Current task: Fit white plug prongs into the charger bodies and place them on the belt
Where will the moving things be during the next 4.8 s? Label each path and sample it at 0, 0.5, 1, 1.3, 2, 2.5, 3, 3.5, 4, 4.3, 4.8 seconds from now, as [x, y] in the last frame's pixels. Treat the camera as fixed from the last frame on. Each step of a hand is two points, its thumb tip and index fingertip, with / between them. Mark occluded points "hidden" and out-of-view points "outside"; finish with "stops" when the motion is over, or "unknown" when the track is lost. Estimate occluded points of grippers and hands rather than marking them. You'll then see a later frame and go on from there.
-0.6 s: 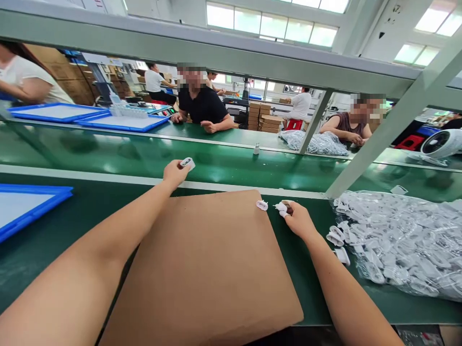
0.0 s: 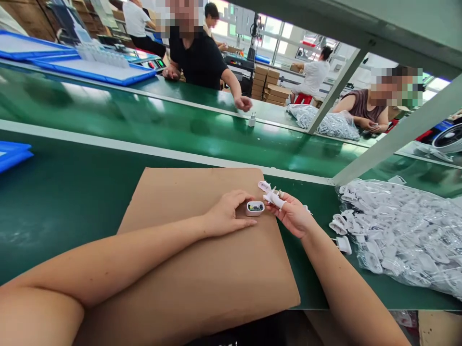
white charger body: [255, 208] [242, 204] [235, 208] [233, 207] [230, 206] [228, 209] [232, 211] [263, 228] [260, 224] [265, 222] [261, 204]
white plug prong cap: [270, 195] [256, 197] [255, 196] [252, 199] [233, 203] [233, 206] [237, 207] [258, 218] [258, 218] [264, 215] [257, 193]
left hand: [256, 221]/[256, 204] [252, 218]/[249, 210] [253, 232]/[250, 203] [244, 220]/[253, 210] [250, 219]/[244, 217] [249, 220]/[243, 217] [251, 220]/[246, 215] [249, 219]/[250, 217] [241, 217]/[250, 215] [242, 214]/[251, 198] [252, 201]/[246, 198]
right hand: [270, 197]/[268, 194] [256, 200]/[261, 194] [258, 199]/[262, 194] [257, 201]/[258, 196] [248, 208]/[242, 200] [251, 210]/[244, 209] [247, 209]/[242, 203] [241, 216]/[243, 209] [244, 221]/[248, 219] [240, 215]/[242, 210] [257, 202]/[256, 187]

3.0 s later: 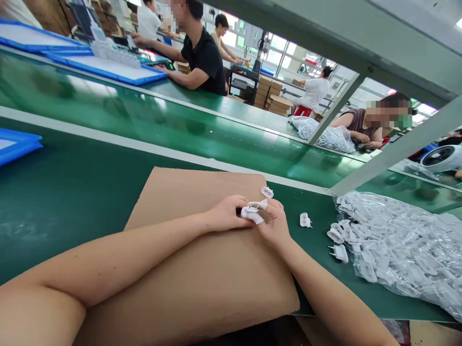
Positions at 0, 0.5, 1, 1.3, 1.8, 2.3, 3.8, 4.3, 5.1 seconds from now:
white charger body: [246, 213] [277, 231] [272, 228] [279, 226] [277, 209] hidden [218, 135] stops
white plug prong cap: [248, 210] [284, 228] [277, 223] [287, 222] [281, 200] hidden [216, 127] stops
white charger body: hidden hidden [351, 184] [351, 184] [351, 184] [351, 184] [351, 184] [351, 184] [274, 158]
white plug prong cap: [267, 192] [267, 192] [267, 192] [267, 192] [265, 197] [264, 201] stops
left hand: [255, 224]/[251, 219] [253, 223]/[253, 221] [245, 221]/[254, 219] [246, 218]/[255, 203] [257, 206]/[250, 202] unknown
right hand: [252, 213]/[247, 208] [245, 220]/[247, 213] [247, 225]/[252, 223] [245, 219]/[247, 214] [261, 207]/[260, 192] [264, 210]/[260, 199] [261, 204]/[258, 199] [261, 205]/[258, 201] [266, 198]/[267, 198]

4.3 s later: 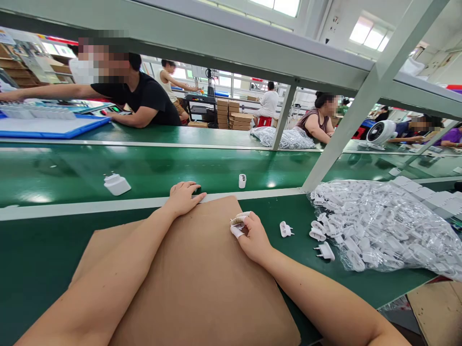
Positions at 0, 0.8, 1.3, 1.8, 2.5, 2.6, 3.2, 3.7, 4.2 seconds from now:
white charger body: [242, 181] [232, 178] [221, 194] [200, 245] [199, 247] stops
white plug prong cap: [237, 222] [237, 222] [242, 216] [231, 223] [212, 238] stops
left hand: [204, 192]/[201, 188] [231, 185]/[221, 172] [222, 194]/[221, 185] [227, 243]/[223, 228] [225, 246]/[224, 243] [225, 246]/[221, 242] [226, 245]/[219, 243] [227, 248]/[222, 243] [227, 247]/[218, 245]
right hand: [235, 229]/[231, 225] [236, 220]/[238, 219] [241, 212]/[246, 211] [233, 222]/[242, 208] [220, 241]/[216, 226] [222, 239]/[217, 227] [224, 236]/[216, 228] [223, 236]/[216, 231] [226, 237]/[219, 233]

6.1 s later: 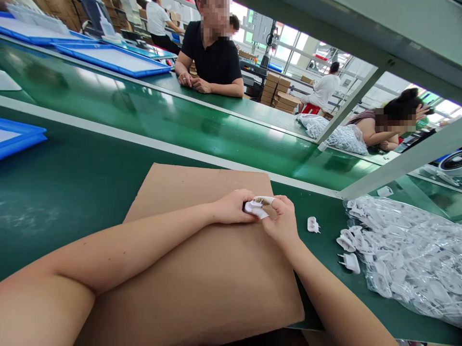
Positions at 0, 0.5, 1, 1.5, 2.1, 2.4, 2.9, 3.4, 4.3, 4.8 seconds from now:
white charger body: [250, 209] [248, 207] [231, 141] [206, 141] [56, 93] stops
white plug prong cap: [252, 205] [250, 204] [232, 136] [207, 134] [45, 82] stops
left hand: [258, 219]/[252, 214] [258, 214]/[252, 210] [238, 149]/[233, 146] [240, 150]/[226, 129] [258, 190]/[260, 183] [260, 190]/[261, 183] [259, 190]/[261, 183] [261, 187]/[261, 178] stops
right hand: [260, 210]/[256, 204] [257, 206]/[256, 199] [257, 198]/[260, 188] [254, 206]/[256, 193] [252, 212]/[253, 196] [252, 212]/[253, 196] [252, 212]/[253, 195] [253, 205]/[254, 190] stops

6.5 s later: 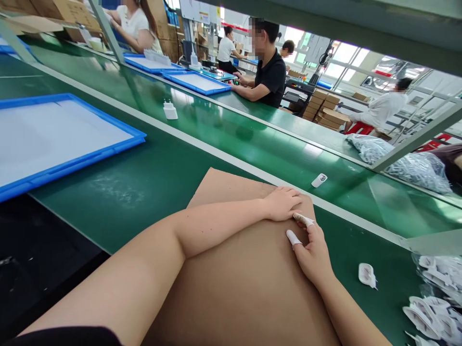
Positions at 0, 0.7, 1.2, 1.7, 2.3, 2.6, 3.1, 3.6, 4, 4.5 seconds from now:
white charger body: [319, 180] [319, 180] [300, 172] [336, 245] [316, 232] [315, 230] [317, 231] [316, 233] [318, 236] [322, 237]
white plug prong cap: [367, 275] [367, 275] [367, 275] [333, 261] [316, 220] [321, 220] [312, 224] [304, 227] stops
left hand: [301, 212]/[302, 203] [300, 209]/[301, 193] [299, 175]/[291, 171] [313, 233]/[307, 224] [299, 238]/[302, 228] [298, 237]/[299, 228] [300, 238]/[302, 228] [301, 236]/[302, 229] stops
right hand: [291, 231]/[294, 215] [293, 233]/[295, 216] [386, 273]/[380, 254] [352, 269]/[342, 248] [318, 233]/[313, 209] [334, 215]/[317, 215] [311, 225]/[314, 218] [308, 228]/[304, 223] [312, 229]/[307, 224] [307, 229]/[304, 224]

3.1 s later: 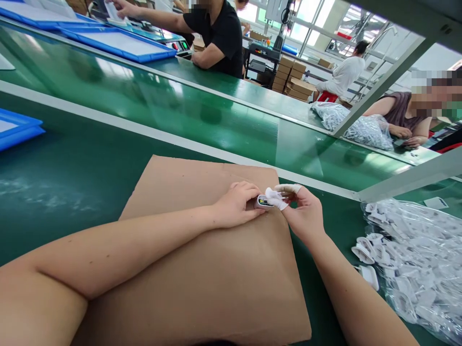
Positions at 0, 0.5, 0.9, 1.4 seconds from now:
right hand: [270, 197]/[274, 188] [269, 199]/[266, 195] stops

